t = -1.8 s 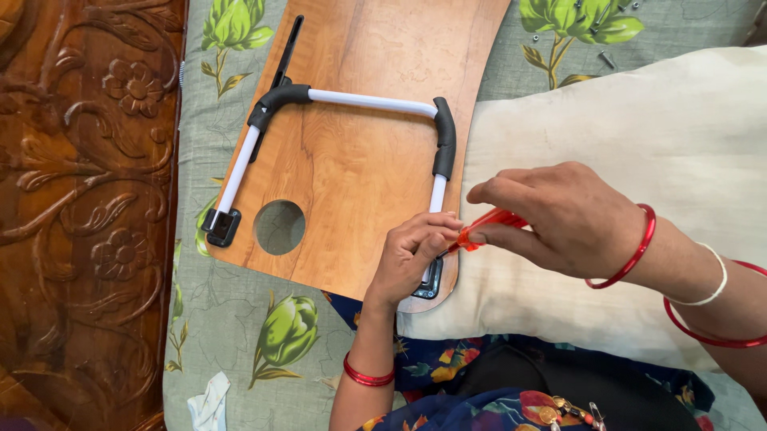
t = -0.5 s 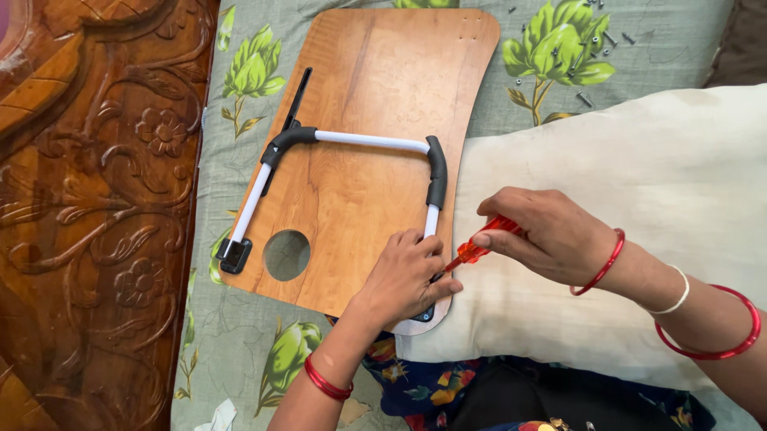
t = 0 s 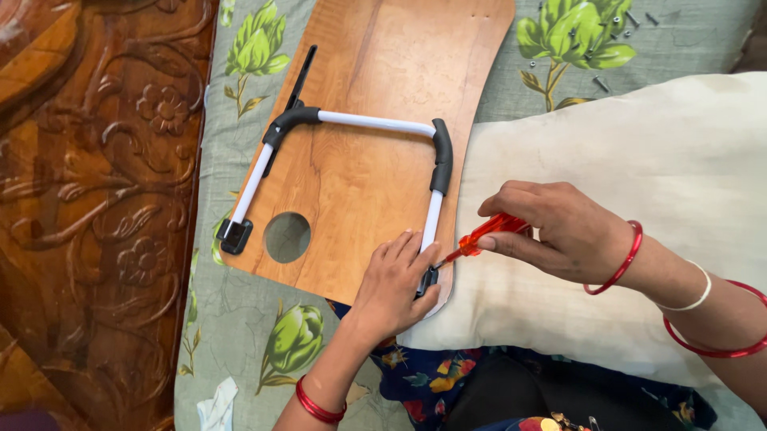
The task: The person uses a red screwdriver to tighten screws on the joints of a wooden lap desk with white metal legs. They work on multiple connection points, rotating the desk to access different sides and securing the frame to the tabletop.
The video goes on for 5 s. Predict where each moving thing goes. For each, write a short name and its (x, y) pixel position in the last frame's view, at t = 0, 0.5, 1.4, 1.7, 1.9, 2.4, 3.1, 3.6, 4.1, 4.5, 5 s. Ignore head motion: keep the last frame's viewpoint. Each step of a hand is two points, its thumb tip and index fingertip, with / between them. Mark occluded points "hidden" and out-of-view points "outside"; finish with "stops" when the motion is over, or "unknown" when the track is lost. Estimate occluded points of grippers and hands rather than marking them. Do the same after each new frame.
red screwdriver: (477, 239) (388, 275) (311, 269) (306, 271) (306, 271) (336, 226) (431, 133) (498, 129) (419, 181) (331, 236) (314, 251)
wooden lap desk with white metal leg: (372, 138) (317, 140) (262, 160) (261, 162) (266, 159) (279, 154) (330, 123) (418, 114) (398, 123) (398, 123) (389, 127)
left hand: (437, 288)/(434, 243) (337, 299)/(335, 270) (301, 333)/(328, 295) (297, 335)/(331, 290) (303, 327)/(339, 283) (284, 321)/(256, 320) (384, 160)/(373, 134) (452, 174)/(456, 160) (417, 259)/(406, 241) (328, 307)/(351, 270) (320, 301)/(356, 262)
right hand: (486, 245)/(486, 220) (410, 290)/(404, 269) (318, 269)/(310, 242) (317, 272)/(305, 246) (316, 271)/(303, 246) (345, 205)/(341, 186) (471, 82)/(472, 82) (551, 61)/(543, 52) (447, 125)/(439, 97) (344, 217)/(323, 180) (326, 242)/(297, 211)

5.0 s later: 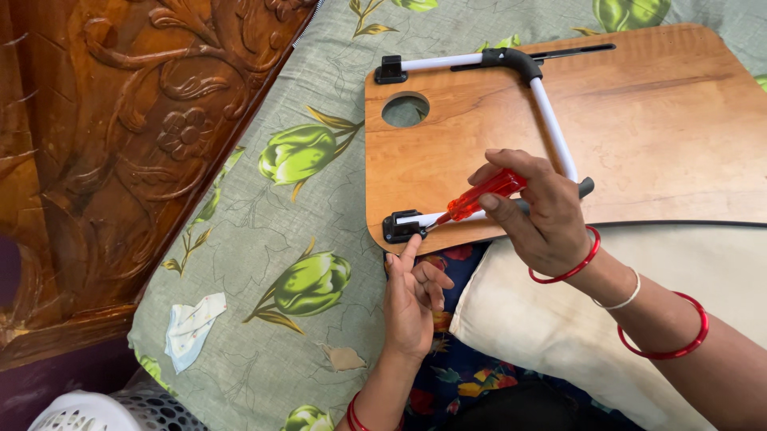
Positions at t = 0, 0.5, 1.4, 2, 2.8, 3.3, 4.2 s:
red screwdriver: (472, 201) (473, 198) (475, 196) (475, 197) (471, 197) (467, 191) (449, 200)
wooden lap desk with white metal leg: (575, 129) (576, 125) (575, 123) (578, 122) (578, 123) (579, 123) (598, 123)
right hand: (486, 199)/(490, 155) (482, 197)/(487, 154) (486, 192)/(492, 150) (484, 189)/(491, 148) (480, 190)/(488, 150) (475, 183)/(478, 147) (426, 184)/(463, 172)

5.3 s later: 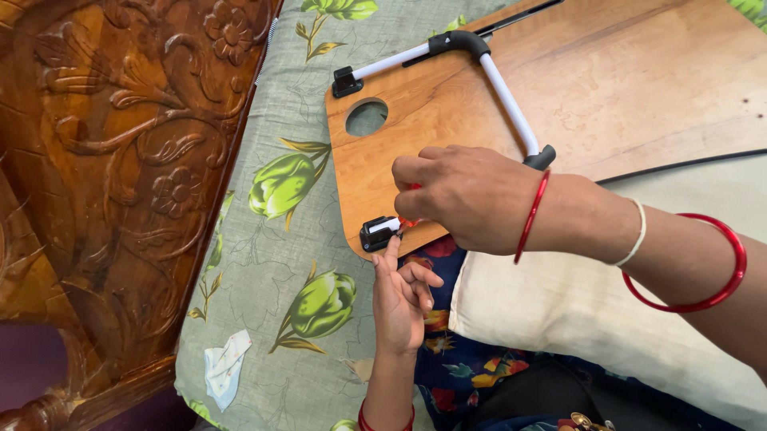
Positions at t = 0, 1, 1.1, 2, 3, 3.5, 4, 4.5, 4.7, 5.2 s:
red screwdriver: (407, 219) (415, 214) (414, 216) (418, 198) (414, 208) (418, 209) (421, 200) (416, 213) (419, 210) (423, 214)
left hand: (368, 258)/(396, 233) (372, 255)/(393, 228) (373, 254)/(392, 229) (372, 254)/(392, 228) (373, 254)/(392, 229) (372, 254)/(390, 229) (373, 255)/(387, 228) (371, 255)/(387, 229) (370, 255)/(387, 229) (385, 254)/(390, 235)
right hand: (441, 221)/(418, 213) (410, 205)/(431, 181) (410, 210)/(415, 184) (398, 218)/(406, 187) (405, 221)/(404, 192) (413, 224)/(424, 196) (409, 220)/(441, 194) (409, 230)/(418, 201) (410, 215)/(434, 194) (434, 224)/(419, 201)

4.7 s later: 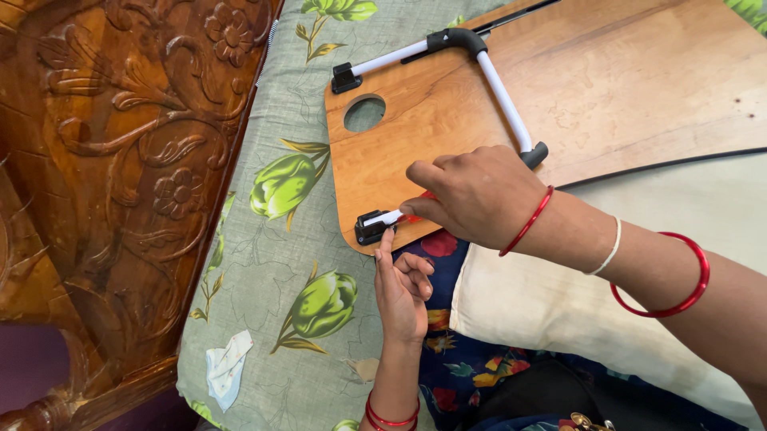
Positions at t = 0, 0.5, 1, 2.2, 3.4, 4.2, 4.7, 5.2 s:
red screwdriver: (418, 206) (423, 211) (492, 190) (538, 172) outside (579, 115) (525, 158) (468, 176)
wooden lap desk with white metal leg: (537, 87) (539, 93) (552, 90) (555, 82) (579, 86) (542, 107) (530, 111) (507, 96)
left hand: (373, 252)/(390, 227) (388, 252)/(393, 232) (389, 240)/(394, 226) (362, 229)/(363, 226) (718, 73)/(709, 84) (353, 178)/(342, 174) (390, 219)/(370, 199) (389, 204)/(382, 195)
right hand: (410, 211)/(434, 190) (434, 220)/(418, 197) (502, 173)/(509, 161) (553, 152)/(552, 149) outside (614, 135)/(601, 118) (554, 133)/(556, 111) (493, 148)/(489, 100)

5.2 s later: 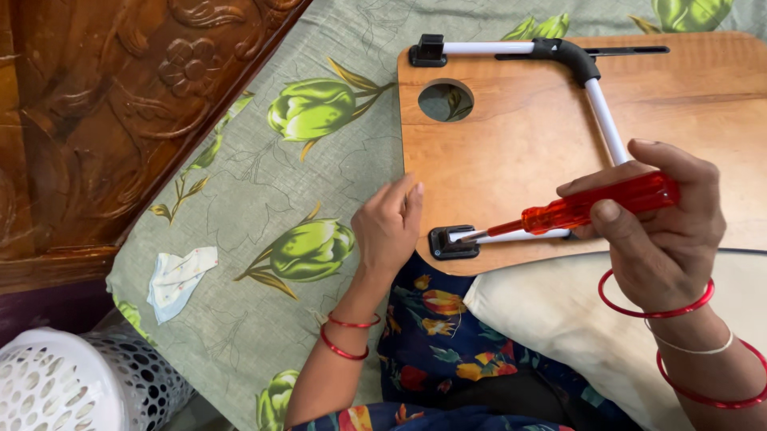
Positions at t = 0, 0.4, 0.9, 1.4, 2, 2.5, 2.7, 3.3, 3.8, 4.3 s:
red screwdriver: (561, 214) (525, 220) (500, 223) (497, 224) (481, 216) (469, 223) hidden hidden hidden (446, 214)
wooden lap desk with white metal leg: (623, 144) (622, 144) (623, 144) (621, 145) (641, 150) (689, 141) (689, 144) (675, 139) (709, 134) (697, 139)
left hand: (420, 189)/(412, 175) (410, 180)/(425, 168) (411, 180)/(427, 172) (411, 179)/(427, 173) (415, 175)/(435, 168) (442, 231)/(441, 209) (433, 241)/(420, 201) (396, 239)/(379, 196) (412, 240)/(410, 200) (447, 250)/(447, 216)
right hand: (607, 200)/(633, 148) (553, 212)/(569, 165) (518, 220)/(531, 179) (512, 220)/(527, 179) (490, 228)/(480, 169) (431, 236)/(422, 186) (378, 229)/(375, 212) (377, 229)/(369, 219) (400, 239)/(385, 233) (446, 258)/(442, 236)

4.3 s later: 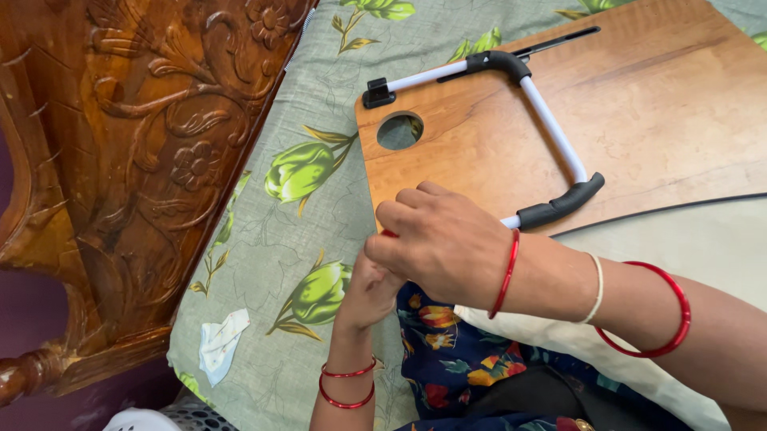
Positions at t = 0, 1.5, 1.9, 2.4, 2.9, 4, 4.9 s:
left hand: (410, 263)/(411, 234) (420, 239)/(401, 223) (399, 246)/(395, 235) (402, 254)/(400, 244) (398, 251)/(401, 238) (399, 246)/(392, 241) (406, 245)/(396, 228)
right hand: (398, 271)/(389, 253) (384, 245)/(395, 229) (368, 254)/(377, 226) (398, 268)/(378, 258) (395, 262)/(387, 244) (378, 275)/(375, 251) (377, 248)/(382, 225)

